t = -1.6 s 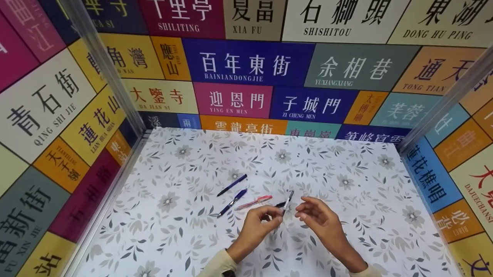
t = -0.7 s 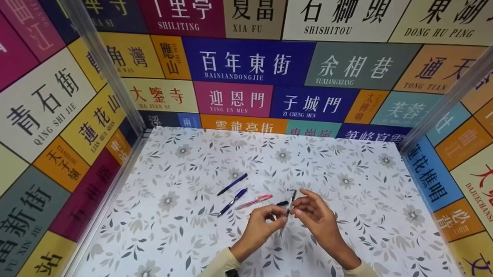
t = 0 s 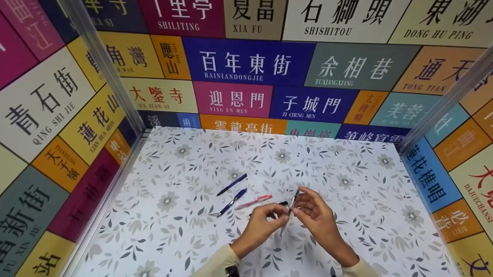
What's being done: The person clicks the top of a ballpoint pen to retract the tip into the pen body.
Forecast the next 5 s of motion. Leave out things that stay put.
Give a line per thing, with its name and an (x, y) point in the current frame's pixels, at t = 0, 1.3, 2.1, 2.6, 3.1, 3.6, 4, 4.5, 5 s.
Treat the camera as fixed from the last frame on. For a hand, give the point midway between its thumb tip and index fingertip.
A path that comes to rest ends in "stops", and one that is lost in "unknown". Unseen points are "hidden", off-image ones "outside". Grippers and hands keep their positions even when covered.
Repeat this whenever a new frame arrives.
clear pen with black top: (290, 212) (290, 213) (291, 214) (290, 213) (288, 212) (284, 209) (280, 207) (272, 207) (262, 206)
left hand: (294, 211) (296, 212) (296, 213) (295, 213) (292, 212) (288, 210) (284, 209) (275, 208) (266, 206)
right hand: (301, 195) (299, 197) (299, 199) (299, 197) (300, 197) (303, 198) (304, 200) (310, 201) (317, 201)

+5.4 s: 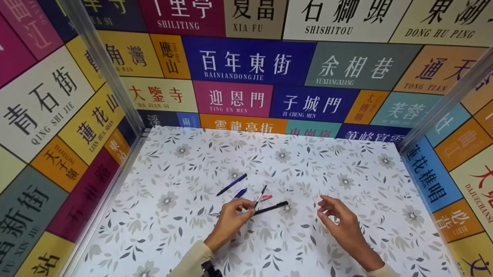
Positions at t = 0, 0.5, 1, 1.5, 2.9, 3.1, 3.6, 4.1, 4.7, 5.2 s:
clear pen with black top: (256, 204) (248, 201) (240, 199) (231, 196) (210, 192) (208, 191) (208, 189) (204, 187) stops
left hand: (260, 204) (253, 201) (245, 200) (235, 196) (215, 191) (213, 190) (210, 188) (207, 186) stops
right hand: (324, 202) (332, 201) (335, 200) (338, 200) (343, 201) stops

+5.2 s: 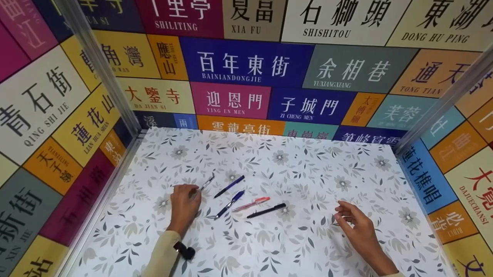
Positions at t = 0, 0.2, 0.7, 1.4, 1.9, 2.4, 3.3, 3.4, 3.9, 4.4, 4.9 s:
purple pen with dark ends: (230, 186) (230, 186) (230, 186) (230, 186) (230, 186) (229, 186) (229, 185) (229, 184) (233, 183) (237, 186) (241, 189)
left hand: (205, 186) (208, 185) (216, 184) (226, 183) (231, 183) (232, 184) (233, 183) (233, 183) (238, 182) (242, 185) (247, 188)
right hand: (340, 204) (340, 205) (341, 206) (340, 207) (340, 208) (340, 208) (337, 209) (337, 208) (332, 208) (329, 206) (326, 206)

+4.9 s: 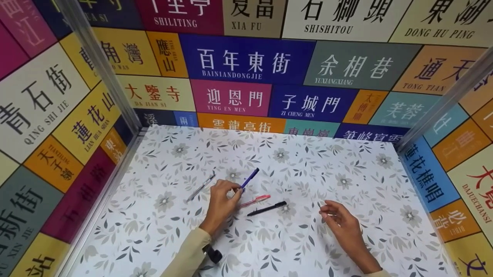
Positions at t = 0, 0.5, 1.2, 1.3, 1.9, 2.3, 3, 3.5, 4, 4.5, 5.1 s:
purple pen with dark ends: (242, 187) (246, 190) (253, 193) (254, 193) (258, 197) (261, 200) (268, 202) (270, 204) (275, 205) stops
left hand: (247, 186) (251, 188) (257, 192) (258, 193) (263, 196) (267, 198) (273, 199) (276, 202) (280, 203) stops
right hand: (327, 204) (324, 204) (319, 204) (318, 204) (316, 204) (314, 204) (310, 204) (305, 202) (304, 199) (302, 198) (300, 197)

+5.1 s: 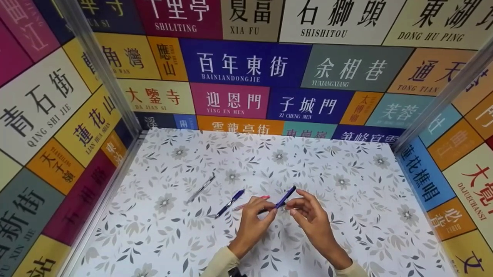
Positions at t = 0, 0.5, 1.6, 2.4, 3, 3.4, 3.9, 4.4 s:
purple pen with dark ends: (277, 207) (277, 207) (277, 208) (279, 210) (282, 211) (283, 211) (283, 214) (283, 217)
left hand: (281, 204) (281, 205) (282, 205) (285, 207) (287, 210) (288, 213) (288, 215) (289, 218)

